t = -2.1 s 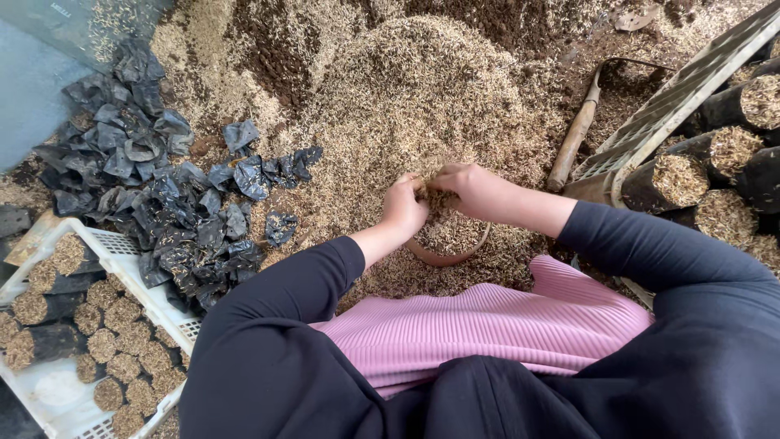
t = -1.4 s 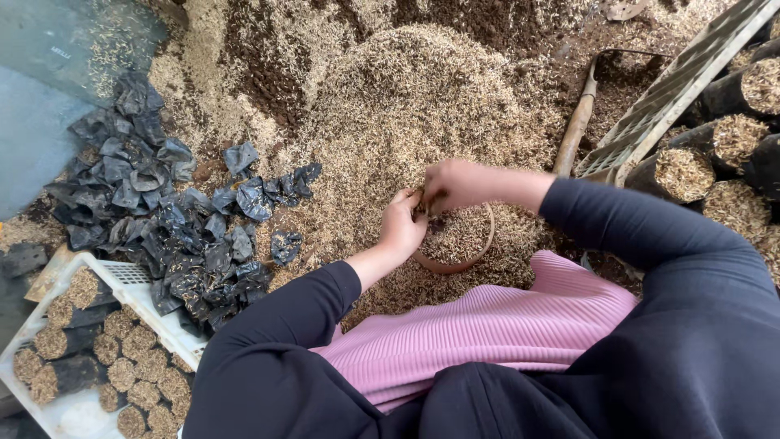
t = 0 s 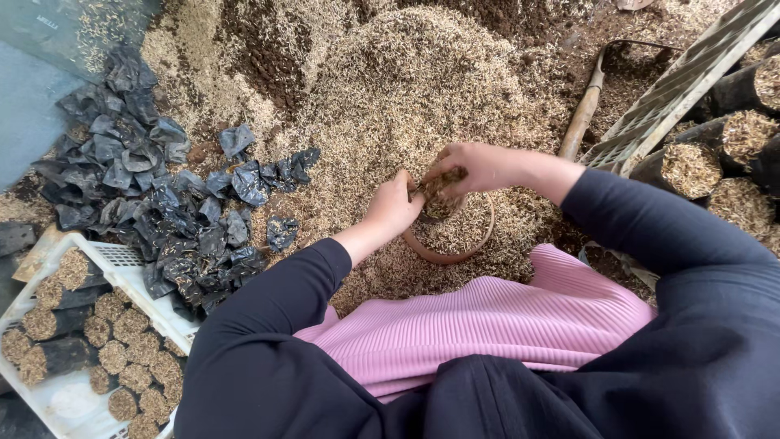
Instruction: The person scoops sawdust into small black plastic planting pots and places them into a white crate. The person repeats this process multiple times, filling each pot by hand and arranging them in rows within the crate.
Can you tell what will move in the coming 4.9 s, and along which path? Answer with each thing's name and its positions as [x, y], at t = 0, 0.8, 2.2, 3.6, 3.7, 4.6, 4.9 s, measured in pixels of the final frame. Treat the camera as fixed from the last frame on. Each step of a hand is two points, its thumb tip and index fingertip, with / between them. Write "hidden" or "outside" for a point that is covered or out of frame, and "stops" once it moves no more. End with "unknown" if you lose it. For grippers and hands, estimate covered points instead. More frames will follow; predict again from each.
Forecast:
black plastic planting pot: [436, 200] [436, 207] [443, 199] [436, 220] [435, 207] [431, 222] [439, 209]
left hand: [421, 196]/[410, 192] [416, 197]/[430, 208] [426, 196]/[414, 195] [419, 207]/[426, 221] [417, 203]/[413, 213] [417, 213]/[428, 217] [417, 213]/[408, 213]
right hand: [445, 196]/[430, 179] [448, 190]/[440, 178] [433, 166]/[422, 149] [441, 209]/[429, 207] [447, 190]/[430, 187] [435, 215]/[423, 208] [459, 186]/[449, 183]

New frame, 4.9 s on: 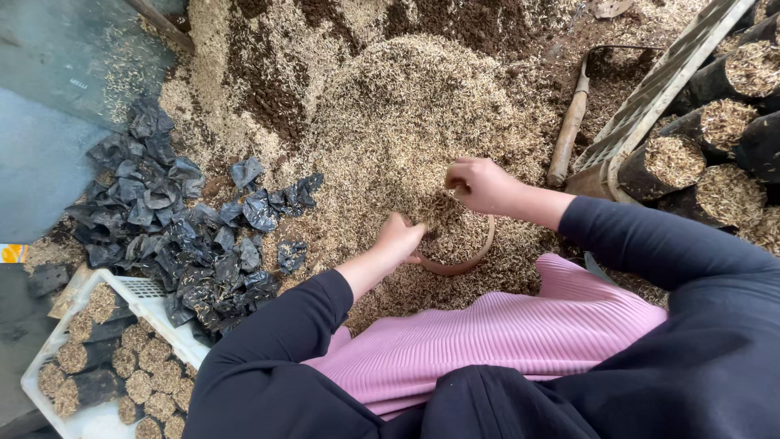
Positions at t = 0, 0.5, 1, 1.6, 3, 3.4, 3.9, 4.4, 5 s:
black plastic planting pot: [441, 219] [438, 216] [438, 224] [436, 234] [422, 227] [436, 222] stops
left hand: [420, 226]/[411, 226] [422, 211]/[421, 222] [421, 219]/[422, 231] [426, 224]/[423, 232] [401, 235]/[399, 220] [423, 243]/[426, 228] [424, 242]/[428, 237] stops
right hand: [458, 197]/[448, 194] [453, 205]/[443, 193] [438, 210]/[431, 210] [436, 225]/[424, 218] [437, 241]/[434, 232] [441, 218]/[429, 206] [437, 216]/[430, 215] [439, 227]/[430, 224] [434, 221]/[422, 220]

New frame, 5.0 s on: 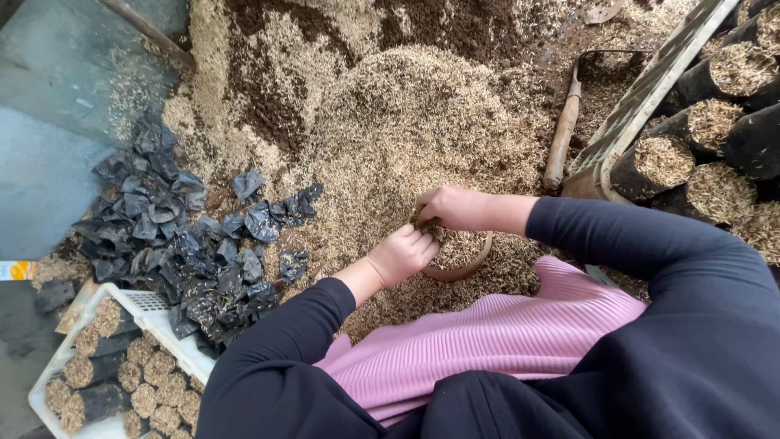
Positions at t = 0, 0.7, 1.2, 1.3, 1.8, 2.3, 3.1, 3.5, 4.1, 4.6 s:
black plastic planting pot: [430, 229] [424, 233] [424, 236] [421, 235] [491, 137] outside hidden hidden hidden hidden
left hand: [426, 250]/[429, 247] [417, 217]/[402, 216] [407, 226]/[400, 236] [406, 230]/[406, 247] [398, 192]/[405, 208] [368, 199]/[377, 216] [343, 197]/[341, 212] [339, 166]/[339, 174] [281, 247]/[278, 227] [283, 227]/[282, 221]
right hand: [434, 227]/[422, 225] [424, 221]/[430, 222] [412, 217]/[422, 208] [411, 218]/[424, 216] [520, 117]/[519, 123] outside outside [510, 112]/[515, 112] [442, 227]/[435, 224] [422, 235]/[420, 234]

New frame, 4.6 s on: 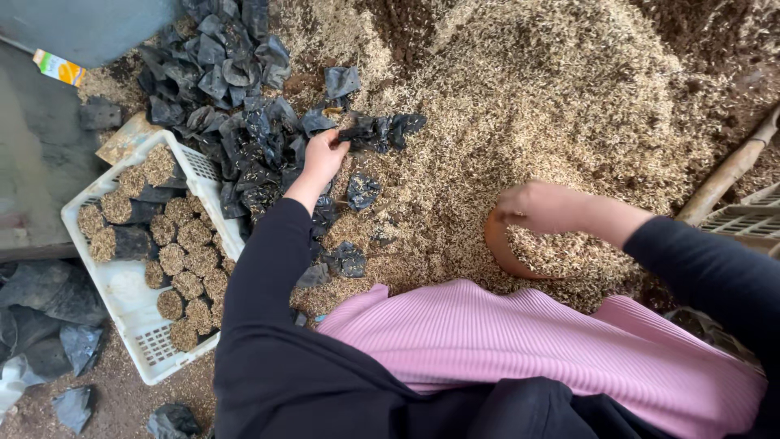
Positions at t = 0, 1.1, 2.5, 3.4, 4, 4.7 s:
black plastic planting pot: [358, 133] [536, 163] [511, 224] [474, 229] [448, 230] [438, 212]
small hoe with wooden handle: [739, 161] [739, 161] [739, 161] [734, 144] [603, 26] [600, 155]
left hand: [349, 145]/[349, 137] [504, 133]/[502, 117] [483, 201]/[483, 199] [436, 215]/[454, 218] [434, 214]/[440, 215] [428, 214]/[453, 205]
right hand: [500, 221]/[495, 218] [533, 139]/[522, 123] [509, 226]/[508, 221] [668, 168]/[716, 162] [590, 77]/[616, 37] [624, 212]/[638, 167]

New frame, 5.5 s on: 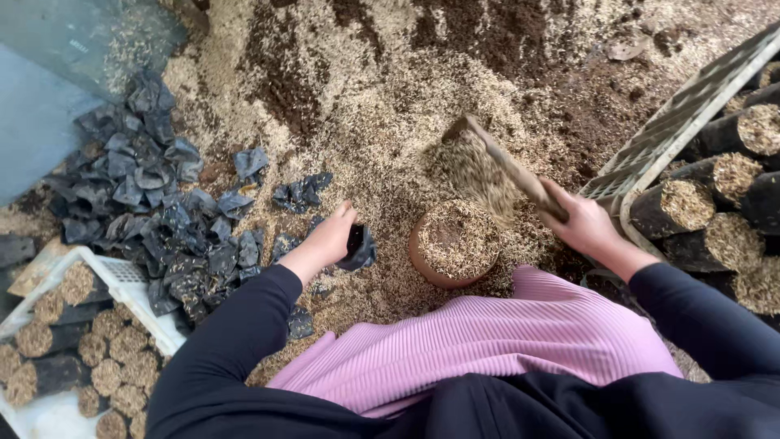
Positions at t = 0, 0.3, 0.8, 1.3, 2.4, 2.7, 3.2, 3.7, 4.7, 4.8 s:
black plastic planting pot: [355, 246] [363, 231] [357, 251] [373, 260] [369, 256] [361, 261] [365, 266] [368, 258] [359, 269] [364, 266]
small hoe with wooden handle: [507, 162] [401, 76] [474, 164] [423, 108] [490, 154] [581, 122] [512, 136] [521, 166] [478, 123] [432, 95]
left hand: [339, 241]/[353, 219] [346, 239]/[353, 230] [336, 257]/[347, 243] [356, 253]/[369, 245] [354, 250]/[368, 232] [346, 256]/[358, 237] [351, 260]/[362, 244] [355, 253]/[364, 232] [344, 264]/[354, 246] [348, 263]/[360, 244]
right hand: [535, 210]/[539, 171] [437, 125]/[429, 88] [513, 192]/[493, 161] [446, 147]/[438, 110] [514, 210]/[503, 165] [545, 172]/[589, 136] [494, 176]/[523, 143] [529, 225]/[539, 177] [503, 167]/[489, 121] [454, 140]/[442, 97]

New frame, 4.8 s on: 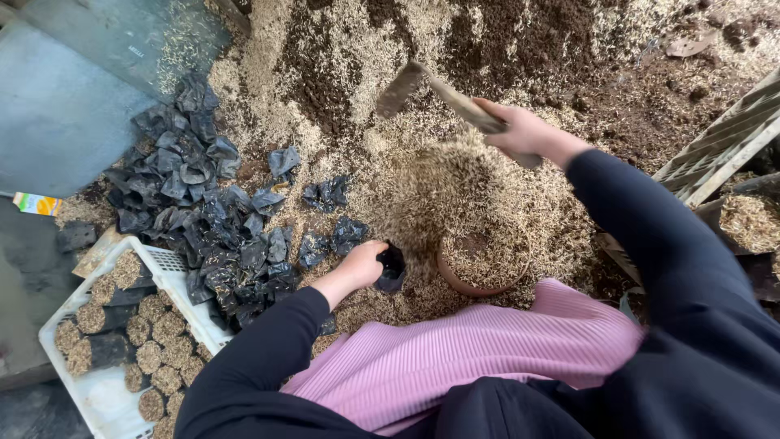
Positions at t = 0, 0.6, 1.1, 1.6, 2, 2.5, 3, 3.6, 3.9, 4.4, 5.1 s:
black plastic planting pot: [389, 267] [382, 267] [398, 265] [403, 257] [423, 254] [432, 264] [449, 248] [466, 231] [472, 230] [471, 230] [476, 234]
small hoe with wooden handle: [457, 101] [537, 153] [521, 167] [625, 124] [619, 166] stops
left hand: [373, 263]/[385, 245] [367, 262]/[378, 246] [382, 259]/[395, 242] [387, 249]/[401, 238] [406, 246]/[424, 230] [415, 254]/[434, 240] [431, 246]/[445, 221] [452, 228]/[459, 204] [465, 227]/[463, 211] [453, 235]/[458, 214] [459, 235]/[463, 216]
right hand: [485, 144]/[474, 98] [578, 189]/[556, 132] [528, 196]/[530, 151] [589, 155]/[631, 124] [525, 139]/[533, 145] [528, 115]/[528, 116] [547, 127]/[572, 117] [493, 181]/[490, 174] [469, 217]/[470, 198] [490, 198]/[481, 206] [477, 217]/[474, 188]

